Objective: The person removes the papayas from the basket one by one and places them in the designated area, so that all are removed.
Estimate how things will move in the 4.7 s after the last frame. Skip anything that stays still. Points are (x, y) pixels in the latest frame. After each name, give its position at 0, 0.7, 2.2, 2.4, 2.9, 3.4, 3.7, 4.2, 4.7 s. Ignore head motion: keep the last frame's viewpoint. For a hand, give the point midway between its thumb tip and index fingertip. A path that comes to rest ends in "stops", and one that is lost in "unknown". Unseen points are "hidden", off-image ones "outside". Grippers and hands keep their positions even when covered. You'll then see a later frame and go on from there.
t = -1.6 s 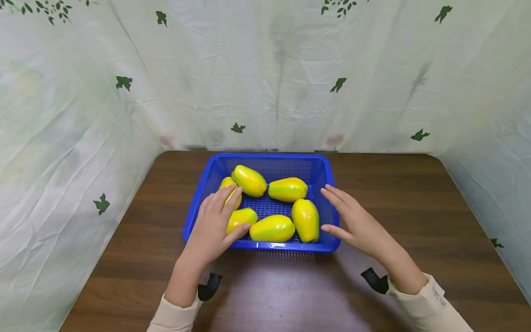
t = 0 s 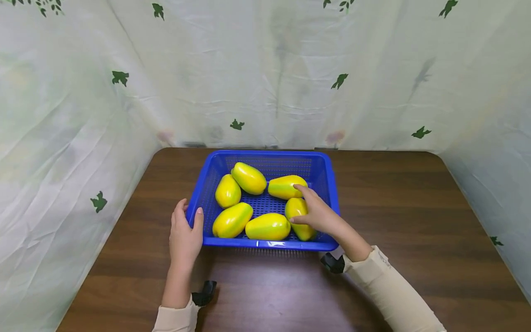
yellow-green papaya: (300, 219) (294, 217) (310, 189) (321, 185) (344, 178) (356, 182) (356, 187) (351, 194) (350, 196)
right hand: (285, 201) (282, 210) (304, 186) (316, 182) (339, 175) (351, 177) (350, 180) (344, 187) (343, 189)

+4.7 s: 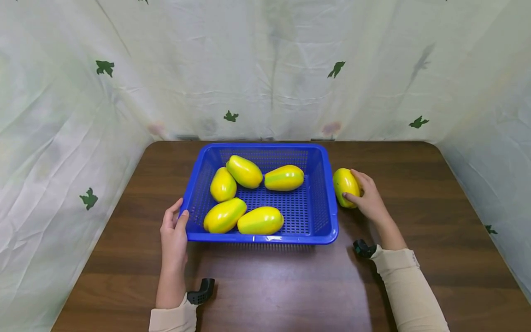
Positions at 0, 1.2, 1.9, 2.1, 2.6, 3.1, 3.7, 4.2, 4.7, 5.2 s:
right hand: (340, 181) (338, 166) (309, 157) (300, 156) (283, 157) (278, 159) (274, 167) (273, 173) (276, 177) (274, 177)

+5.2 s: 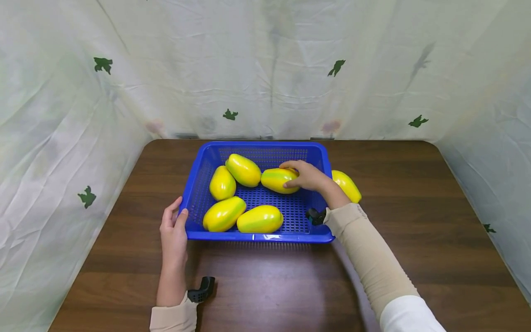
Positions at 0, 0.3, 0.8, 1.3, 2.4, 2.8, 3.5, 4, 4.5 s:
yellow-green papaya: (280, 181) (279, 180) (277, 171) (281, 160) (323, 144) (341, 150) (365, 173) (368, 183) (366, 187)
right hand: (273, 176) (272, 175) (274, 167) (279, 157) (324, 146) (342, 152) (362, 173) (364, 182) (362, 185)

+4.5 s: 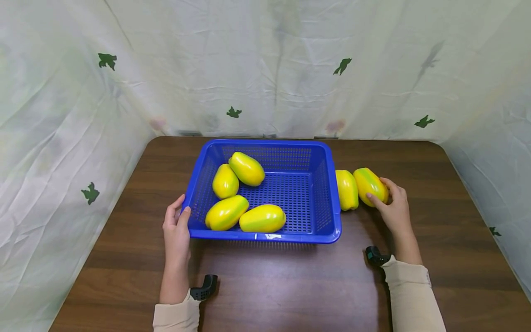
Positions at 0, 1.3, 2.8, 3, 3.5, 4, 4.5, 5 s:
right hand: (366, 186) (366, 159) (267, 164) (257, 178) (253, 198) (258, 213) (258, 210) (259, 203)

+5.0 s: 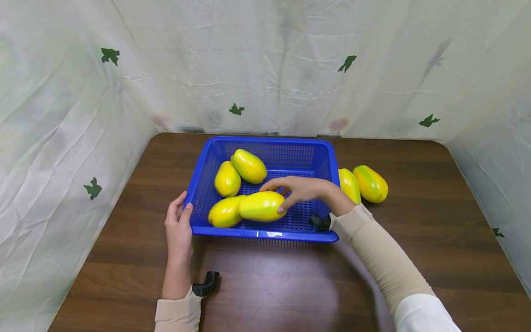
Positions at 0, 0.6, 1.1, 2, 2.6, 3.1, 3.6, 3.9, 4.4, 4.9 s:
yellow-green papaya: (263, 207) (264, 176) (292, 145) (362, 149) (392, 165) (403, 179) (400, 187) stops
right hand: (261, 201) (266, 174) (297, 148) (364, 154) (391, 170) (401, 182) (398, 188) (399, 188) (401, 186) (398, 171)

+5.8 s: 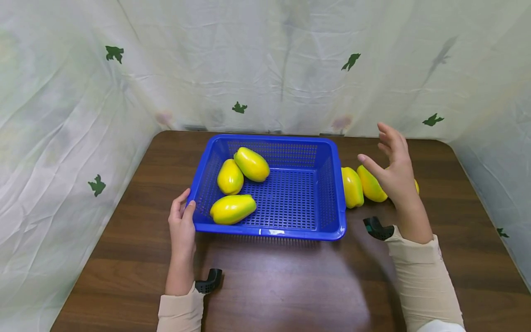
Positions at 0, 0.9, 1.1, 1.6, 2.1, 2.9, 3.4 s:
right hand: (361, 141) (284, 139) (272, 141) (254, 150) (245, 160) stops

